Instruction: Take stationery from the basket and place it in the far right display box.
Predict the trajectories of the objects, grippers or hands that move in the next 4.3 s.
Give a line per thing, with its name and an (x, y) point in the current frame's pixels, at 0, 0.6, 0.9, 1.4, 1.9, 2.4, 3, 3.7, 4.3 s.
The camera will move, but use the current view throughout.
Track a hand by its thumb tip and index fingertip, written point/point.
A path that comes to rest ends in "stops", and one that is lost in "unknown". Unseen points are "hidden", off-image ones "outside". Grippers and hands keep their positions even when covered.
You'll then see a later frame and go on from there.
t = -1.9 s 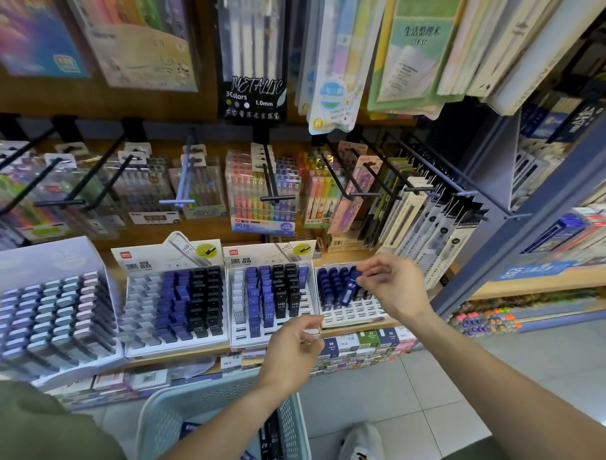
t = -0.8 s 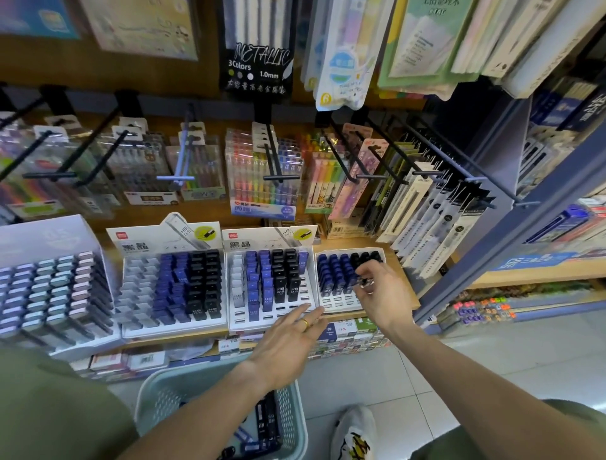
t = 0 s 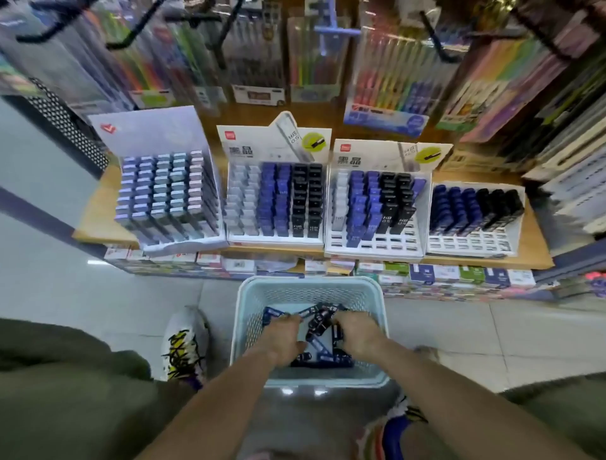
bunch of black pencil lead cases: (320, 322) (327, 318) (329, 319) (326, 316) (318, 316) (321, 297) (375, 225) (400, 216) (394, 210)
left hand: (307, 342)/(302, 317) (320, 327)/(311, 309) (323, 330)/(313, 310) (321, 323)/(317, 310) (314, 338)/(318, 319) (336, 322)/(342, 302) (397, 242)/(405, 231) (411, 204)/(439, 210) (414, 208)/(421, 210)
right hand: (348, 339)/(339, 325) (338, 319)/(332, 316) (341, 321)/(334, 317) (332, 321)/(324, 312) (319, 321)/(326, 300) (325, 293)/(318, 268) (351, 279)/(349, 156) (380, 264)/(368, 165) (401, 226)/(397, 168)

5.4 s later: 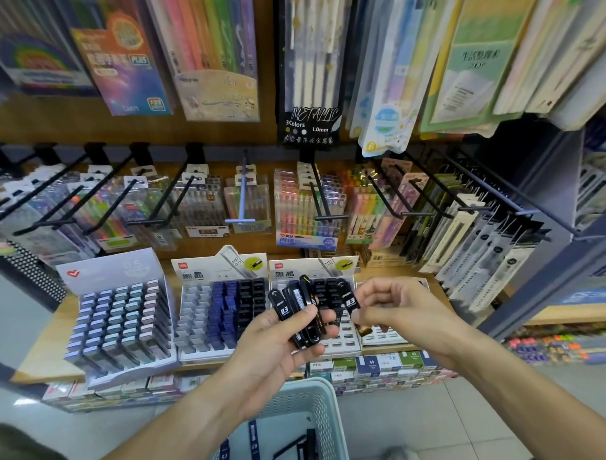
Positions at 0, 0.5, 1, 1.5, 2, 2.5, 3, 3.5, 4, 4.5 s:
bunch of black pencil lead cases: (298, 313) (320, 320) (338, 326) (356, 327) (360, 327) (351, 330) (348, 329) (354, 328) (357, 329) (350, 328)
black pencil lead case: (350, 304) (384, 287) (421, 303) (428, 302) (429, 304) hidden hidden hidden hidden hidden
black pencil lead case: hidden hidden hidden hidden hidden (375, 329) (416, 304) (405, 310) (409, 303) hidden
left hand: (315, 310)/(323, 306) (346, 319)/(343, 316) (364, 334)/(356, 327) (374, 337)/(364, 328) (381, 333)/(368, 328) (383, 341)/(371, 332) (361, 332)/(371, 326) (368, 335)/(366, 326) (368, 334)/(369, 328) (370, 330)/(373, 322)
right hand: (351, 321)/(351, 306) (385, 281)/(383, 261) (429, 299)/(428, 294) (437, 302)/(431, 299) (437, 305)/(430, 303) (367, 317)/(365, 306) (420, 300)/(420, 293) (409, 311)/(406, 305) (412, 301)/(411, 298) (382, 317)/(373, 298)

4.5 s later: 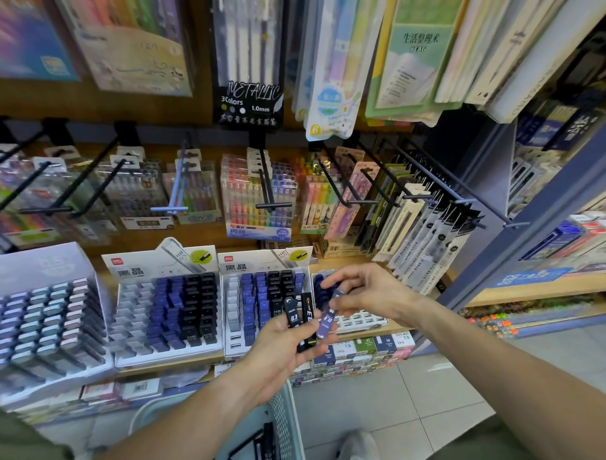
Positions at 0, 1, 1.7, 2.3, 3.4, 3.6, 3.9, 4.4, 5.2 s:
black pencil lead case: (329, 314) (371, 293) (371, 298) (374, 292) hidden hidden hidden hidden hidden
black pencil lead case: hidden hidden hidden (320, 318) (331, 316) (372, 295) (388, 301) (380, 298) (380, 298)
black pencil lead case: hidden hidden hidden hidden (283, 313) (290, 320) (294, 318) (300, 326) (313, 318)
left hand: (320, 321)/(324, 314) (311, 312)/(313, 311) (312, 320)/(319, 316) (323, 325)/(317, 317) (319, 317)/(312, 310) (297, 305)/(321, 312) (299, 311)/(324, 315) (305, 313)/(319, 312) (318, 324)/(315, 313)
right hand: (333, 307)/(325, 288) (378, 292)/(370, 287) (384, 296)/(373, 292) (379, 291)/(372, 281) (332, 301)/(324, 289) (376, 288)/(375, 280) (397, 292)/(389, 288) (388, 297)/(383, 291) (393, 300)/(386, 294)

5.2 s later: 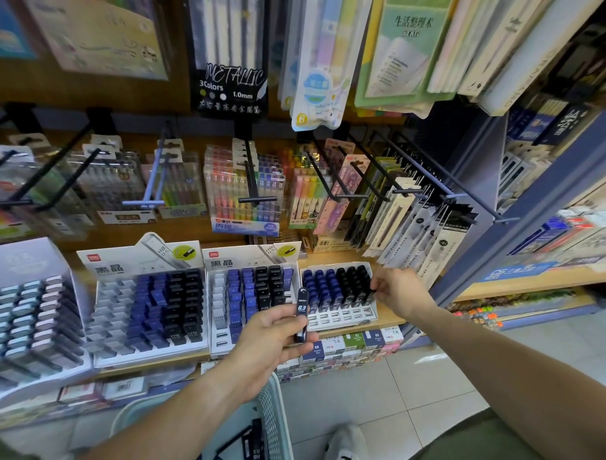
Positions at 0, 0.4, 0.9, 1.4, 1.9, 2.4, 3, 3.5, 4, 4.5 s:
black pencil lead case: (301, 316) (305, 313) (345, 296) (348, 301) (349, 302) (350, 305) (351, 302) hidden hidden hidden
left hand: (306, 321)/(303, 310) (311, 322)/(303, 312) (312, 329)/(312, 293) (298, 348)/(322, 311) (303, 350)/(321, 313) (304, 351)/(321, 313) (300, 354)/(322, 315) (191, 430)/(201, 414) outside/(167, 449) (207, 439)/(186, 429)
right hand: (383, 295)/(375, 290) (365, 277)/(365, 269) (350, 289)/(349, 279) (356, 299)/(348, 292) (361, 298)/(350, 294) (363, 299)/(352, 296) (358, 302)/(355, 292) (273, 425)/(271, 413) outside/(230, 429) outside/(231, 438)

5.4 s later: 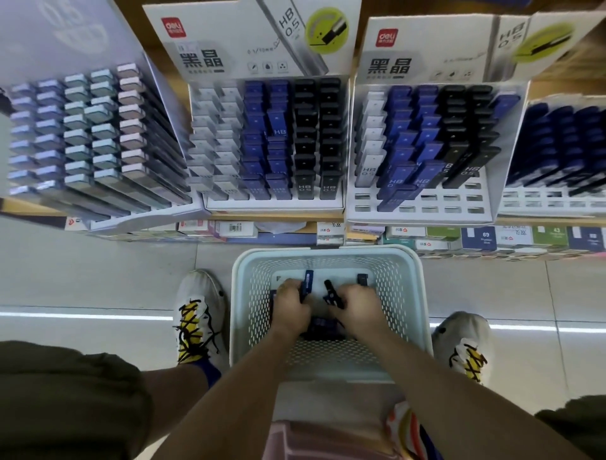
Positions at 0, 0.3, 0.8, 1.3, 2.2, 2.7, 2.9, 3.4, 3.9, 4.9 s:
black pencil lead case: (333, 294) (343, 280) (386, 254) outside outside outside outside outside outside hidden
bunch of blue pencil lead cases: (306, 287) (326, 308) (353, 300) (548, 233) (573, 173) (590, 172) (538, 227) (538, 243) (556, 236) (507, 215)
left hand: (306, 298)/(306, 293) (320, 293)/(337, 295) (351, 284)/(381, 283) outside outside outside (589, 242)/(580, 226) (566, 254)/(569, 239) outside/(581, 227) (595, 214)/(547, 209)
right hand: (328, 305)/(334, 306) (326, 292)/(332, 291) (353, 271)/(363, 265) (604, 137)/(587, 90) outside outside outside outside outside outside

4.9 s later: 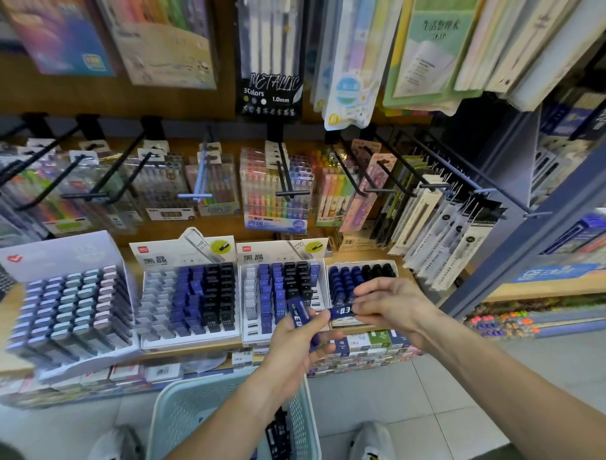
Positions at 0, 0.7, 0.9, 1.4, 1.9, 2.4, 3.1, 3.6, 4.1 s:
bunch of blue pencil lead cases: (302, 321) (296, 313) (306, 315) (302, 318) (312, 337) (314, 338) (309, 329) (308, 322) (319, 323)
blue pencil lead case: (343, 310) (349, 309) (343, 306) (355, 294) (345, 303) (342, 304) hidden hidden hidden
blue pencil lead case: hidden hidden hidden hidden hidden hidden (340, 315) (336, 309) (349, 333)
left hand: (330, 314)/(319, 315) (335, 310)/(308, 316) (345, 322)/(321, 321) (337, 323)/(315, 325) (315, 334)/(324, 332) (322, 331)/(326, 334) (322, 317)/(330, 316) (329, 308)/(328, 313) (347, 333)/(331, 331)
right hand: (357, 314)/(356, 298) (342, 305)/(341, 300) (341, 305)/(343, 284) (363, 285)/(363, 277) (351, 301)/(346, 294) (348, 305)/(345, 302) (358, 316)/(348, 296) (352, 312)/(349, 312) (344, 314)/(335, 302)

